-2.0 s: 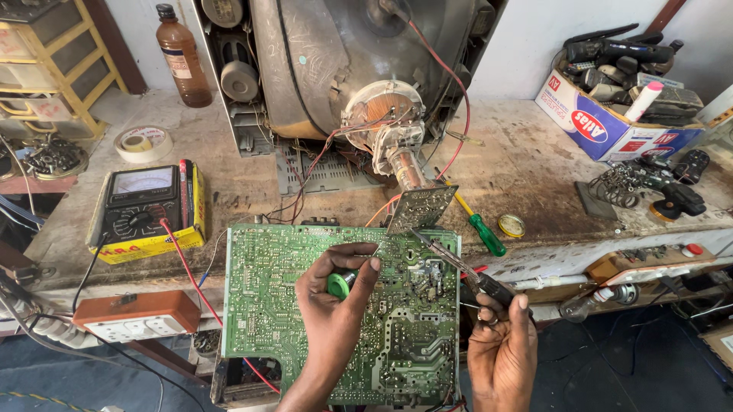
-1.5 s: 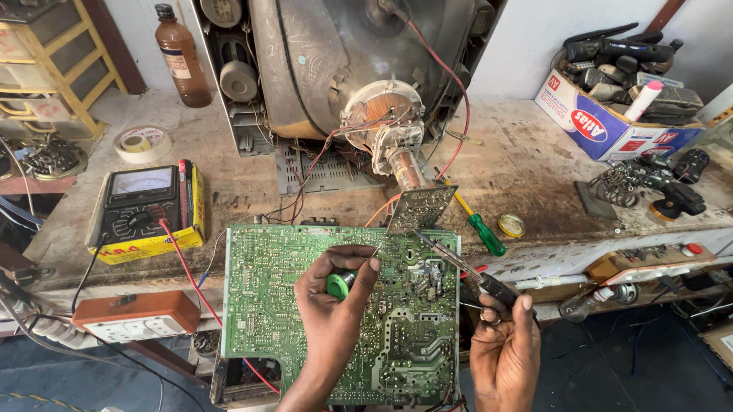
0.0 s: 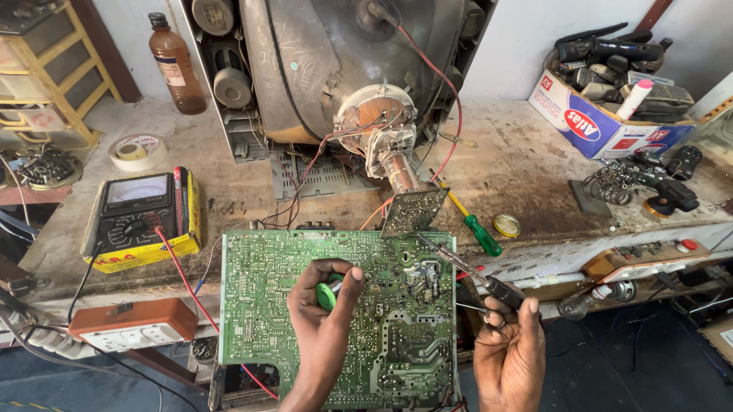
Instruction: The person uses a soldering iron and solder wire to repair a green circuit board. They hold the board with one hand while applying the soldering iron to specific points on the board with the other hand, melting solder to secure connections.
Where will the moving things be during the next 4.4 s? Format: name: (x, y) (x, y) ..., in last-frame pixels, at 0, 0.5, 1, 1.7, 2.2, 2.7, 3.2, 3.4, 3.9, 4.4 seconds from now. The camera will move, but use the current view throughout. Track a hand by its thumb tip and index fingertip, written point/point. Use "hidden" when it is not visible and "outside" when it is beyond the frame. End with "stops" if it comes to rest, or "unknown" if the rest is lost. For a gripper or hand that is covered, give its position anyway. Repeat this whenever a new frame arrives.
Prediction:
left hand: (357, 272)/(353, 277) (364, 282)/(359, 285) stops

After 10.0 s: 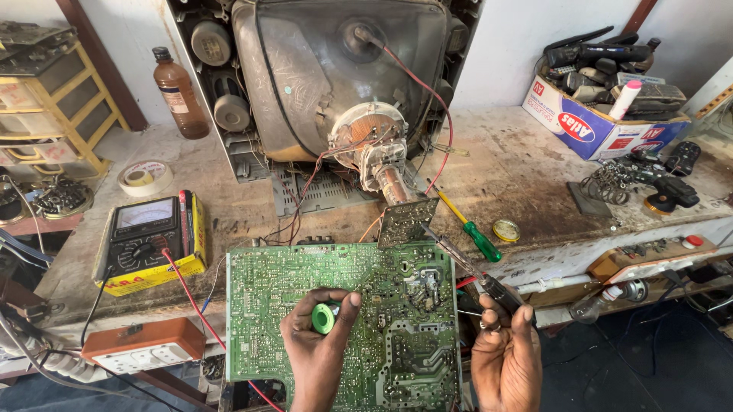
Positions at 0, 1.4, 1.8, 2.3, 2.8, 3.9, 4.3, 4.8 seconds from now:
black-handled soldering iron: (482, 280) (492, 286) (513, 298) (517, 299) (519, 300) (513, 298) (514, 299) (520, 296)
green spool of solder wire: (325, 317) (328, 303) (340, 273) (350, 277) (349, 280) (345, 275) (349, 268) (350, 261)
left hand: (355, 298)/(352, 301) (360, 283)/(357, 288) (377, 256)/(371, 262) (387, 260)/(383, 264) (386, 261)/(380, 270) (380, 255)/(375, 263) (386, 253)/(376, 260) (389, 255)/(375, 263)
right hand: (530, 311)/(506, 289) (541, 312)/(513, 293) (561, 314)/(533, 306) (566, 318)/(537, 302) (566, 316)/(538, 301) (560, 313)/(533, 297) (561, 313)/(533, 298) (573, 312)/(544, 299)

